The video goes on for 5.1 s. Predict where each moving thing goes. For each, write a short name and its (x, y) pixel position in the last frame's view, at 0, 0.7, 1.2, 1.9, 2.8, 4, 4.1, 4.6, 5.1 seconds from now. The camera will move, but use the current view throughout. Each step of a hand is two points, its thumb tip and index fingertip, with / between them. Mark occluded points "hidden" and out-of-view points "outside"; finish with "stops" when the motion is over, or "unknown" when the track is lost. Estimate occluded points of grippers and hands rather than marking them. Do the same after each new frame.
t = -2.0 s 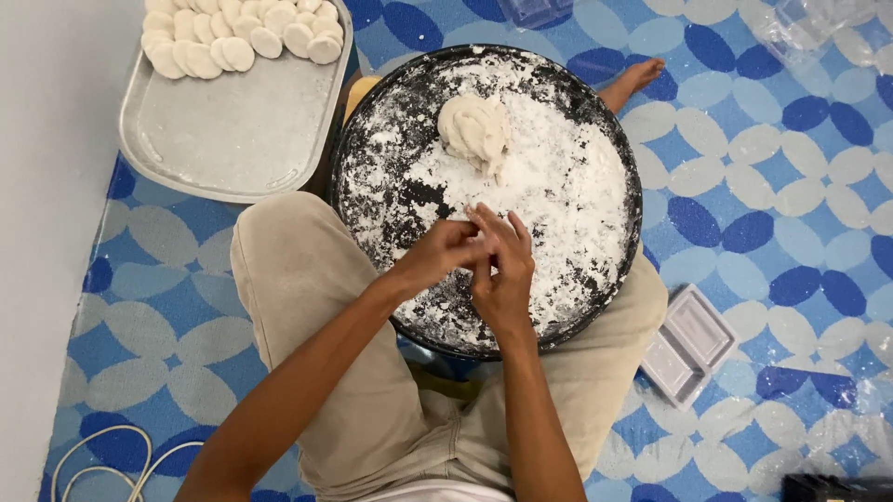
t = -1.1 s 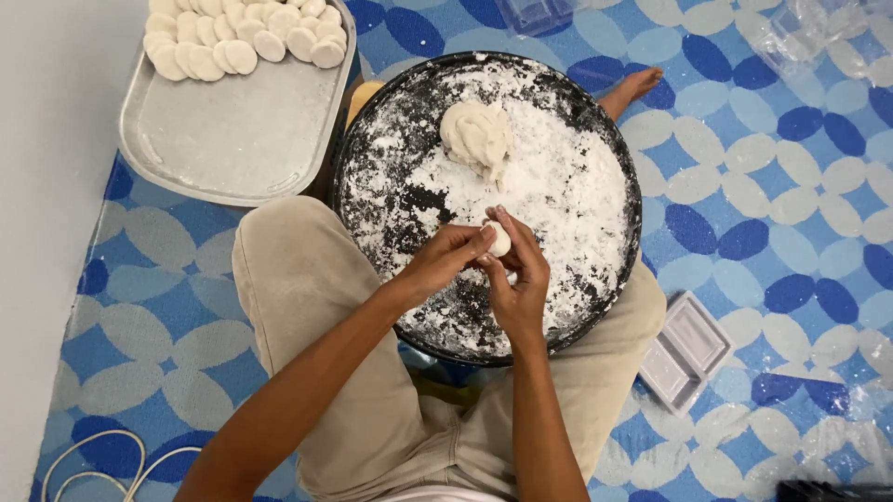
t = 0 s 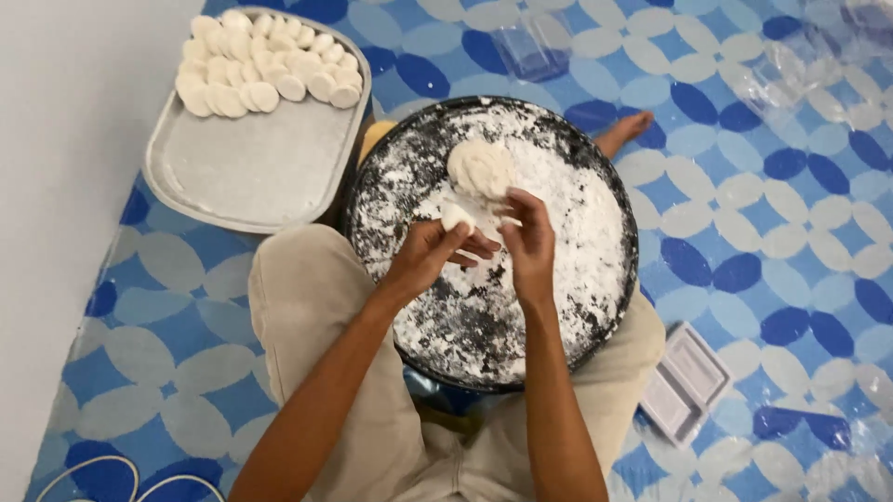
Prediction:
small white dough piece: (456, 218) (500, 274) (493, 277) (490, 249) (495, 286) (502, 282) (504, 281) (508, 288) (495, 287)
left hand: (471, 225)/(489, 241) (504, 279)/(514, 279) (490, 283)/(503, 289) (490, 265)/(490, 242) (491, 288)/(493, 304) (496, 284)/(505, 292) (500, 272)/(498, 299) (500, 288)/(504, 301) (490, 270)/(493, 293)
right hand: (497, 220)/(508, 191) (492, 276)/(497, 254) (486, 291)/(492, 261) (492, 271)/(492, 244) (475, 279)/(481, 264) (488, 279)/(496, 255) (482, 278)/(495, 249) (500, 275)/(483, 269) (474, 303)/(487, 245)

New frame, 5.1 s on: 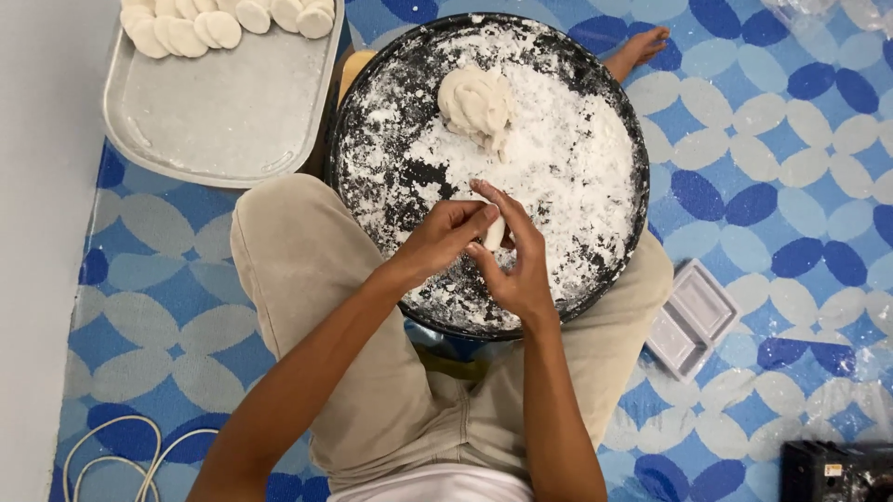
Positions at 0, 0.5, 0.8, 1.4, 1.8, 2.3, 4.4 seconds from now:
left hand: (488, 212)/(492, 237) (498, 238)/(504, 231) (489, 238)/(481, 174) (505, 239)/(512, 240) (494, 231)/(494, 251) (503, 227)/(506, 226) (462, 190)/(469, 157)
right hand: (471, 249)/(483, 185) (465, 245)/(468, 199) (473, 232)/(468, 204) (502, 231)/(500, 187) (489, 240)/(482, 177) (544, 220)/(505, 176) (511, 218)/(502, 178)

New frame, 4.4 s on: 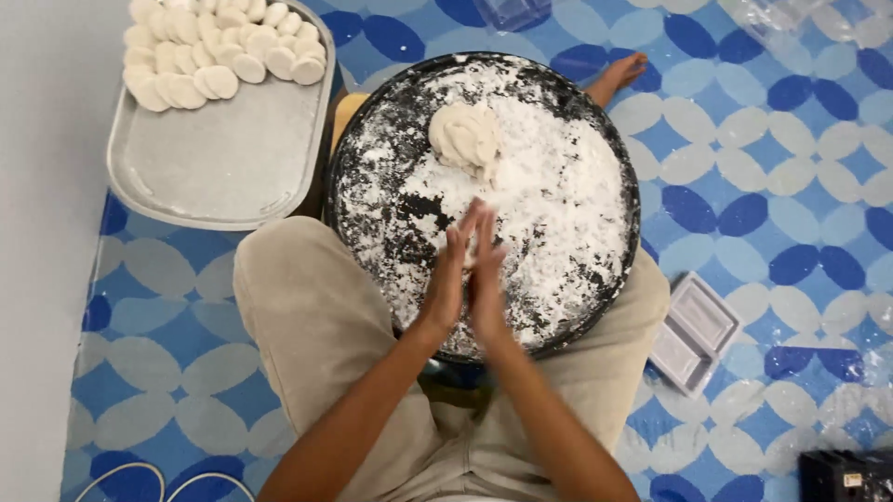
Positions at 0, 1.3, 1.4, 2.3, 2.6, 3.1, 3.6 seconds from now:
left hand: (462, 232)/(468, 196) (435, 250)/(442, 232) (436, 251)/(445, 234) (452, 269)/(463, 261) (464, 277)/(473, 268) (474, 287)/(480, 272) (478, 290)/(476, 269)
right hand: (512, 257)/(500, 215) (450, 286)/(495, 245) (446, 263)/(491, 218) (449, 287)/(491, 232) (449, 271)/(490, 216) (453, 288)/(485, 234) (454, 302)/(478, 243)

